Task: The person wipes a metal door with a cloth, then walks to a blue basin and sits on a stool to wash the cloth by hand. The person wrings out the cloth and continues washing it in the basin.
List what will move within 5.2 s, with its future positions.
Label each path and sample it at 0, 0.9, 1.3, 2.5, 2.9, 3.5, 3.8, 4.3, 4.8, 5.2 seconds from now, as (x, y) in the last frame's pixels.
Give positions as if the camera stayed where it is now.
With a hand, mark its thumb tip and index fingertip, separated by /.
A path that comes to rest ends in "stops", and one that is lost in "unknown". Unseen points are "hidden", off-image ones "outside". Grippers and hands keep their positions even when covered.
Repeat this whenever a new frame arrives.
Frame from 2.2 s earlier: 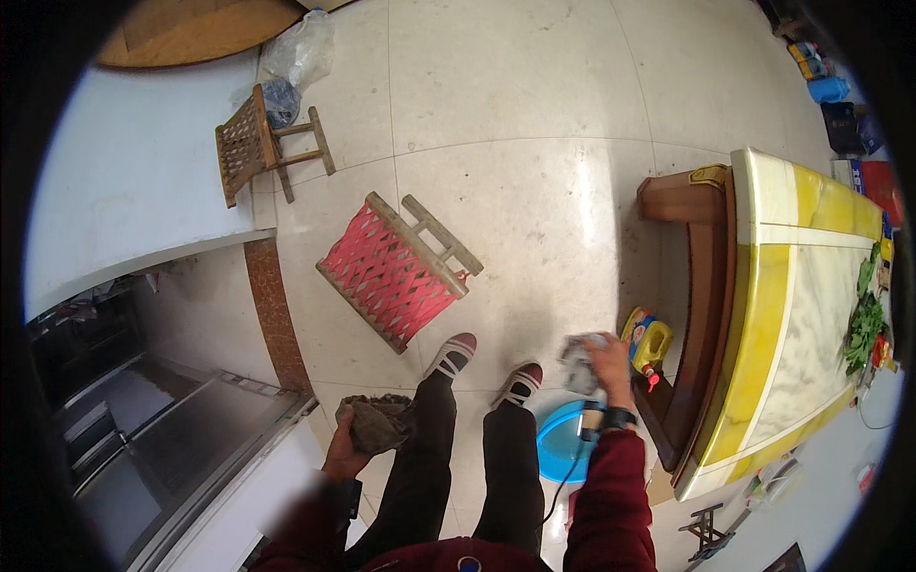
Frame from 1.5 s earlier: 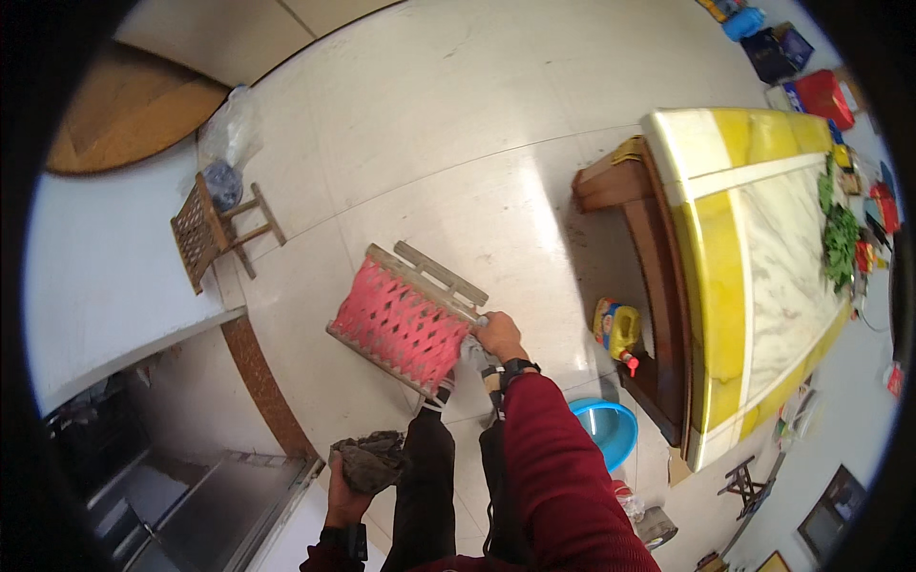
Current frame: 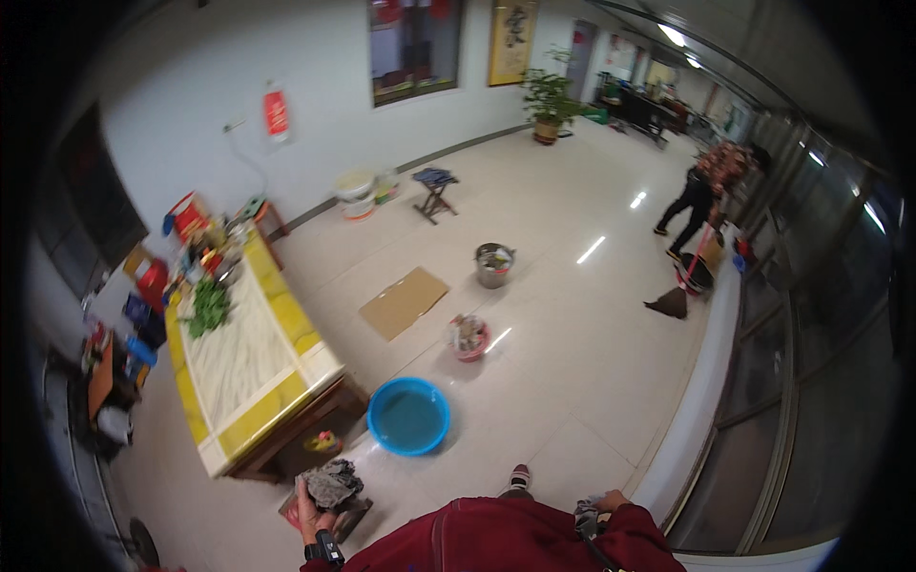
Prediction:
brownish-grey rag: (328, 488) (457, 315) (498, 252) (518, 186) (555, 155) (555, 142) (557, 139) (582, 120) (592, 122) (588, 128)
light grey cloth: (588, 512) (632, 436) (657, 401) (650, 252) (645, 235) (637, 210) (633, 194) (640, 226) (638, 219) (641, 218)
dark patterned rag: (345, 472) (474, 310) (511, 249) (524, 182) (564, 154) (561, 143) (563, 141) hidden hidden hidden
left hand: (300, 477)/(318, 469) (437, 300)/(455, 300) (483, 238)/(494, 242) (506, 178)/(511, 178) (546, 147)/(552, 150) (545, 134)/(553, 137) (547, 132)/(556, 134) (582, 118)/(583, 120) (591, 119)/(592, 123) (587, 125)/(588, 128)
right hand: (592, 512)/(591, 506) (631, 430)/(638, 435) (656, 398)/(661, 400) (651, 242)/(655, 243) (656, 231)/(660, 235) (642, 201)/(646, 209) (643, 191)/(645, 200) (643, 225)/(646, 229) (647, 218)/(649, 226) (645, 215)/(651, 222)

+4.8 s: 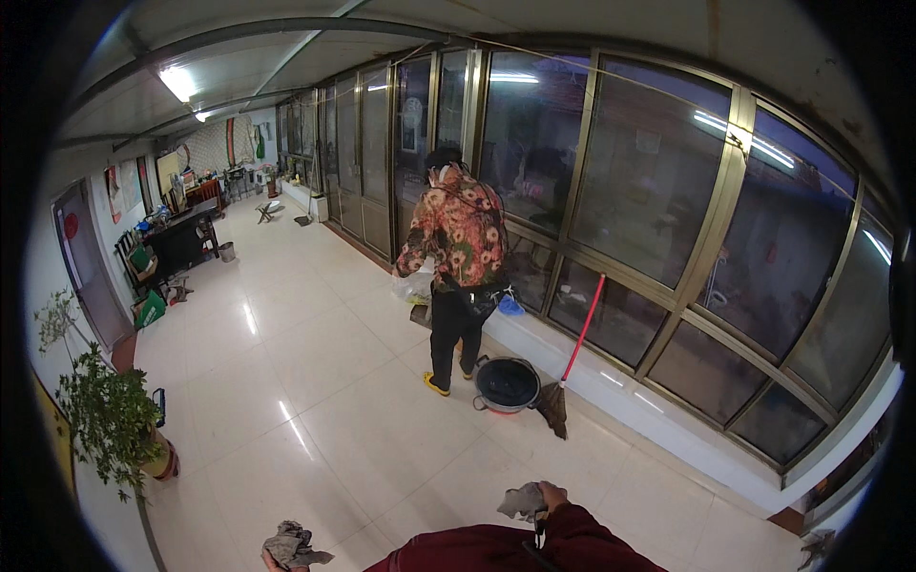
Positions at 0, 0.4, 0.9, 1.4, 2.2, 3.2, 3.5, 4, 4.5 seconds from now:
brownish-grey rag: (289, 549) (299, 559) (300, 556) (281, 535) (290, 534) (301, 520) (301, 517) (412, 462) (579, 533)
light grey cloth: (522, 502) (535, 501) (559, 376) (525, 411) (379, 528) (468, 466) (535, 512) outside outside
dark patterned rag: hidden hidden hidden (294, 504) (308, 507) (459, 447) (537, 499) outside outside
left hand: (283, 552)/(285, 543) (291, 561)/(289, 550) (287, 555)/(290, 544) (259, 541)/(264, 521) (264, 531)/(275, 510) (300, 512)/(305, 506) (285, 495)/(303, 497) (421, 444)/(423, 456) (595, 510)/(597, 522)
right hand: (534, 488)/(537, 484) (535, 493)/(537, 481) (588, 390)/(573, 384) (544, 401)/(533, 398) (366, 512)/(347, 509) (460, 454)/(452, 453) (542, 496)/(536, 495) outside outside

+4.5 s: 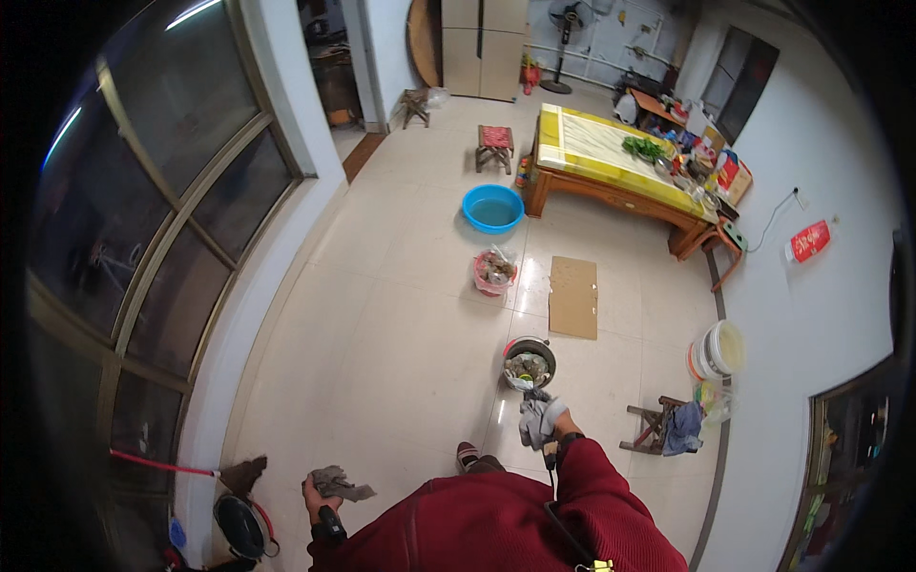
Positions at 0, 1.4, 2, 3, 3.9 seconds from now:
brownish-grey rag: (338, 483) (321, 287) (373, 198) (436, 126) (477, 126)
light grey cloth: (540, 422) (507, 260) (529, 305) (470, 191) (461, 134)
dark patterned rag: (535, 399) (521, 279) (482, 194) stops
left hand: (309, 474)/(320, 471) (307, 277)/(316, 273) (362, 185)/(375, 189) (429, 116)/(445, 123) (453, 116)/(474, 133)
right hand: (528, 406)/(521, 410) (513, 239)/(509, 243) (541, 303)/(542, 306) (472, 185)/(489, 175) (468, 129)/(478, 129)

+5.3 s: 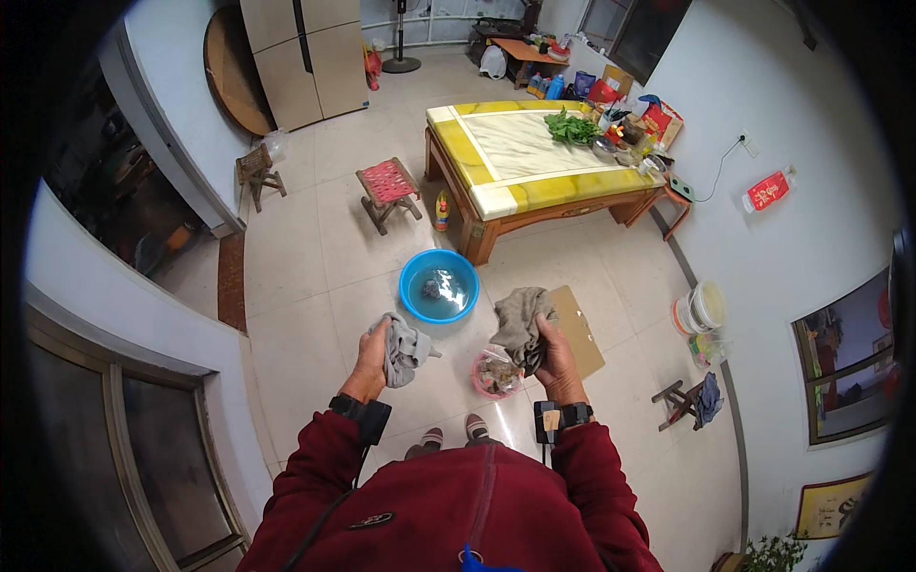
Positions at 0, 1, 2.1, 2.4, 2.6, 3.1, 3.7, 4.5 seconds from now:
brownish-grey rag: (522, 323) (577, 395) (531, 350) (535, 379) (547, 414) (541, 403) (508, 326) (403, 233)
light grey cloth: (404, 350) (323, 369) (316, 410) (308, 415) (293, 410) (345, 309) (461, 217) (502, 193)
left hand: (385, 318)/(396, 321) (310, 348)/(325, 351) (303, 395)/(313, 389) (291, 400)/(297, 408) (274, 392)/(280, 400) (337, 293)/(344, 287) (465, 189)/(466, 194) (404, 219)/(406, 234)
right hand: (543, 314)/(526, 305) (597, 384)/(587, 394) (559, 329)/(540, 324) (556, 364)/(549, 365) (560, 391)/(561, 399) (546, 382)/(544, 388) (528, 328)/(527, 332) (412, 233)/(402, 243)

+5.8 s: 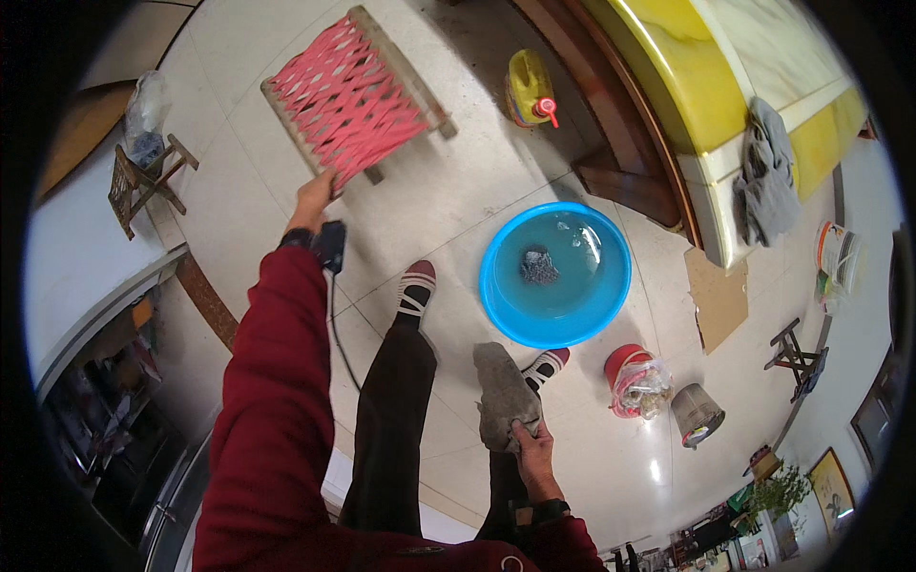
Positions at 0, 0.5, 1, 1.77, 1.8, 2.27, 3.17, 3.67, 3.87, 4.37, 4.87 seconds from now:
folding stool with red woven seat: (351, 100) (325, 268) (336, 288) (360, 393) (361, 391) (410, 444) (428, 422) (442, 417) (471, 389) stops
brownish-grey rag: (504, 396) (546, 416) (562, 407) (556, 403) (557, 401) (592, 407) (490, 286) (542, 258) (549, 274) (602, 329) (567, 294)
left hand: (335, 170)/(337, 182) (304, 285)/(281, 284) (337, 272)/(306, 249) (376, 381)/(360, 386) (380, 384)/(363, 388) (406, 344)/(388, 319) (472, 261)/(487, 258) (520, 218)/(531, 217) (538, 228)/(546, 219) (620, 313)/(632, 300) (568, 275)/(584, 272)
right hand: (516, 424)/(519, 408) (554, 428)/(557, 413) (568, 432)/(572, 416) (563, 424)/(567, 408) (565, 423)/(570, 407) (590, 421)/(594, 403) (429, 435)/(436, 421) (453, 413)/(457, 401) (482, 361)/(487, 344) (503, 340)/(512, 327) (531, 329)/(538, 316)

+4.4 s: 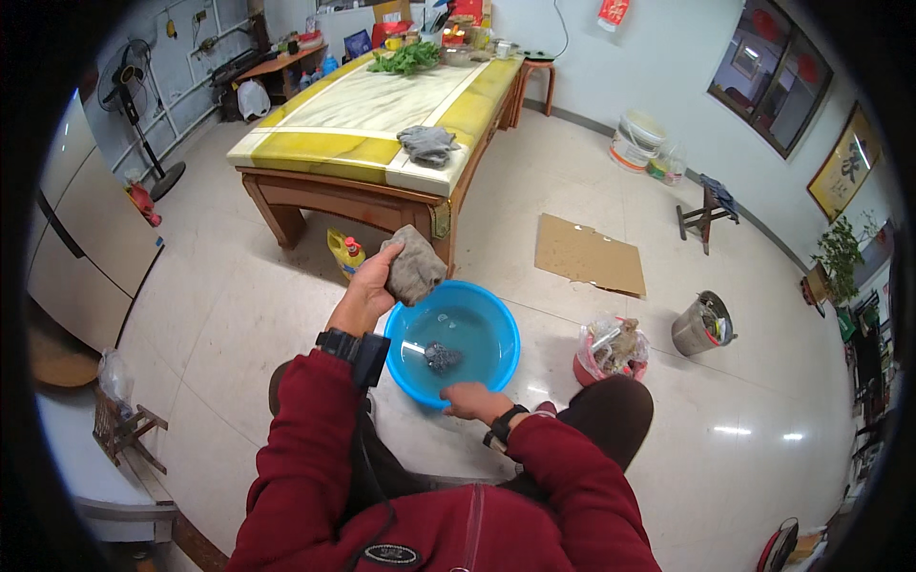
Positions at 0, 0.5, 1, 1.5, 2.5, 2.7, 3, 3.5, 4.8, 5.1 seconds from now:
brownish-grey rag: (414, 265) (424, 311) (424, 371) (427, 370) (433, 355) (453, 356) (467, 345) (467, 345) (462, 346) (458, 354)
dark patterned rag: (441, 357) (441, 357) (441, 357) (463, 331) (445, 313) stops
left hand: (402, 241)/(413, 240) (410, 298)/(422, 292) (411, 359)/(417, 361) (418, 358)/(423, 359) (434, 354)/(441, 353) (448, 362)/(450, 360) (408, 363)/(427, 368) (421, 344)/(438, 348) (443, 359)/(447, 358) (439, 373)/(441, 377)
right hand: (445, 411)/(446, 399) (469, 397)/(469, 387) (449, 371)/(439, 359) (467, 327)/(472, 324) (428, 355)/(438, 351) (454, 348)/(463, 341) (485, 349)/(492, 358) (444, 351)/(431, 353) (468, 359)/(466, 349) (462, 356)/(458, 351)

